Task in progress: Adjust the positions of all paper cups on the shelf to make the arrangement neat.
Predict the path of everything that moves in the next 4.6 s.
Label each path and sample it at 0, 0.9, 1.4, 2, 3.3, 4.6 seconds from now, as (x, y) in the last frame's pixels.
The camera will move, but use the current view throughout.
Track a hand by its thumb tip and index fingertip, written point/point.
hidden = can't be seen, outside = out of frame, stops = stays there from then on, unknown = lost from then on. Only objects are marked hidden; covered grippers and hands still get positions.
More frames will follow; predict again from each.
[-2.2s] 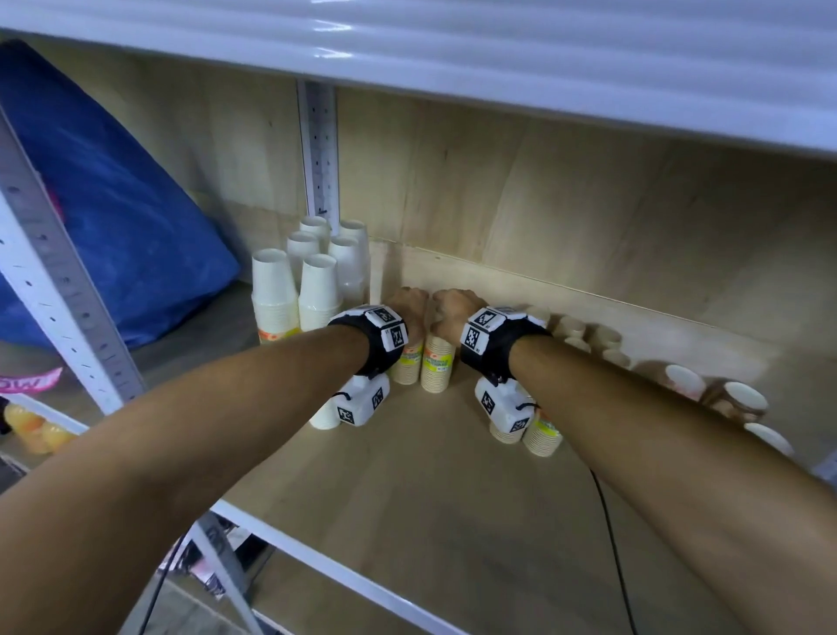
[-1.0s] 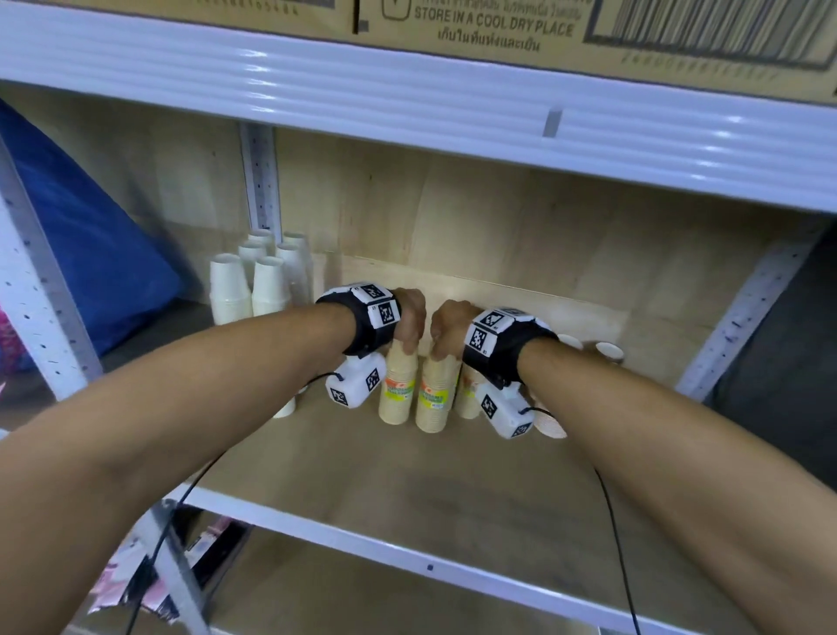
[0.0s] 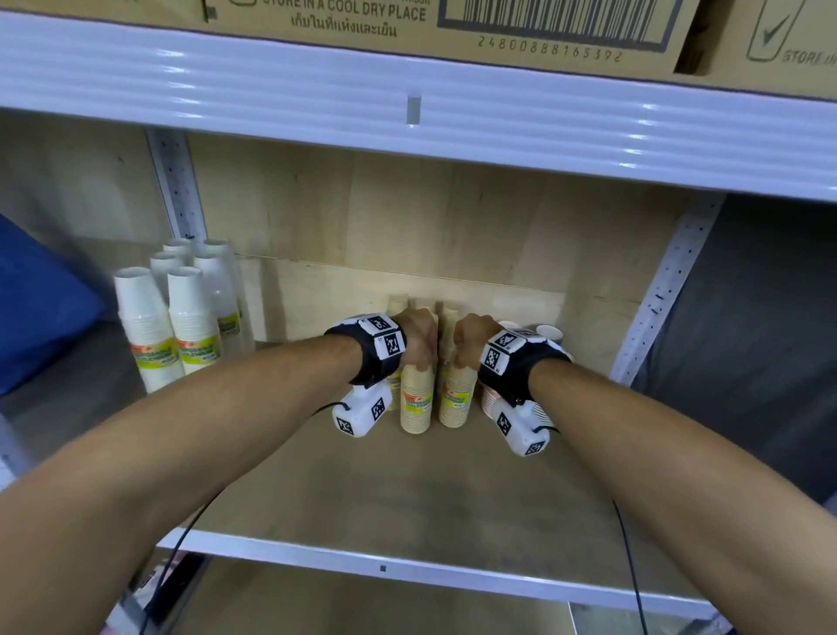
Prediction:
white paper cup stack: (149, 334) (149, 334) (149, 334) (149, 334) (141, 365) (296, 298)
white paper cup stack: (195, 327) (195, 327) (195, 327) (195, 327) (200, 361) (328, 299)
left hand: (423, 365)/(426, 351) (430, 363)/(432, 348) (377, 297)/(378, 277) (186, 243)/(181, 225) (164, 281)/(171, 268) (313, 247)/(319, 234)
right hand: (460, 355)/(463, 351) (453, 337)/(457, 330) (407, 292)/(413, 275) (242, 274)/(245, 260) (188, 291)/(204, 275) (331, 254)/(346, 240)

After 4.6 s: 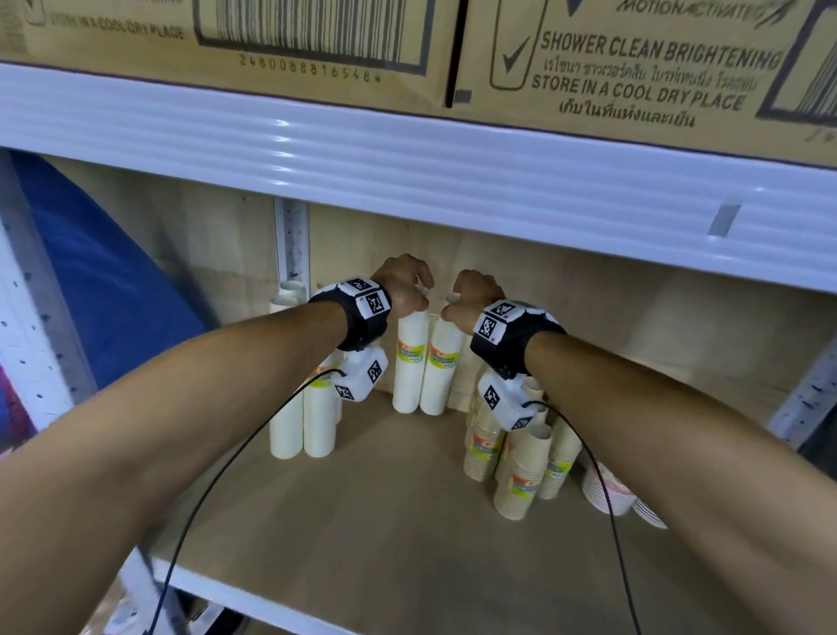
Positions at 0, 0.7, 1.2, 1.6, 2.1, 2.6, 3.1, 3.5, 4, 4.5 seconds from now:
white paper cup stack: (411, 359) (414, 346) (414, 303) stops
white paper cup stack: (442, 361) (441, 350) (444, 315) stops
white paper cup stack: (286, 406) (286, 406) (286, 406) (286, 406) (274, 385) (271, 389) (293, 397) (348, 388) (386, 374) (398, 367)
white paper cup stack: (320, 399) (320, 399) (320, 399) (320, 399) (317, 381) (313, 384) (339, 392) (396, 386) (423, 377) (431, 373)
left hand: (424, 301)/(430, 287) (427, 294)/(437, 287) (429, 276)/(426, 256) (365, 249)/(363, 236) (303, 284)/(299, 272) (299, 311)/(300, 293) (325, 306)/(324, 290) (380, 302)/(380, 287) (410, 306)/(415, 290) (420, 306)/(425, 291)
right hand: (442, 310)/(457, 295) (451, 299)/(457, 286) (449, 291)/(459, 273) (391, 289)/(397, 276) (317, 301)/(329, 293) (310, 315)/(320, 298) (344, 313)/(356, 298) (398, 311)/(410, 294) (429, 312)/(440, 295) (437, 315)/(448, 298)

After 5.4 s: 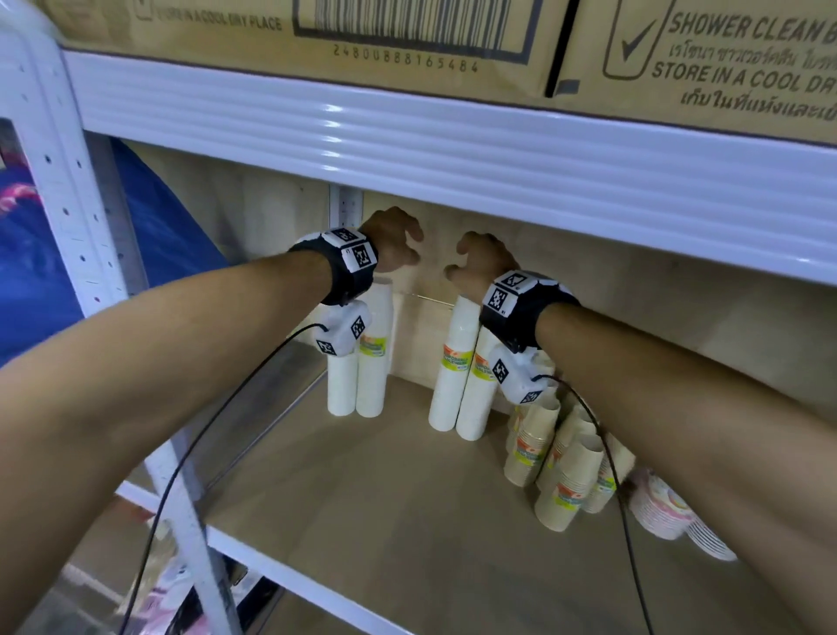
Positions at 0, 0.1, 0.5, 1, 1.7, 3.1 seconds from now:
white paper cup stack: (341, 367) (341, 367) (339, 350) (341, 355) (404, 383) (443, 386)
white paper cup stack: (373, 351) (373, 351) (373, 351) (371, 356) (441, 392) (477, 398)
left hand: (420, 255)/(419, 239) (400, 254)/(398, 239) (364, 286)/(359, 260) (357, 296)/(364, 280) (425, 311)/(432, 296) (470, 312)/(477, 296)
right hand: (448, 267)/(458, 247) (428, 265)/(437, 245) (372, 292)/(384, 254) (376, 302)/(385, 284) (448, 316)/(458, 307) (486, 318)/(492, 300)

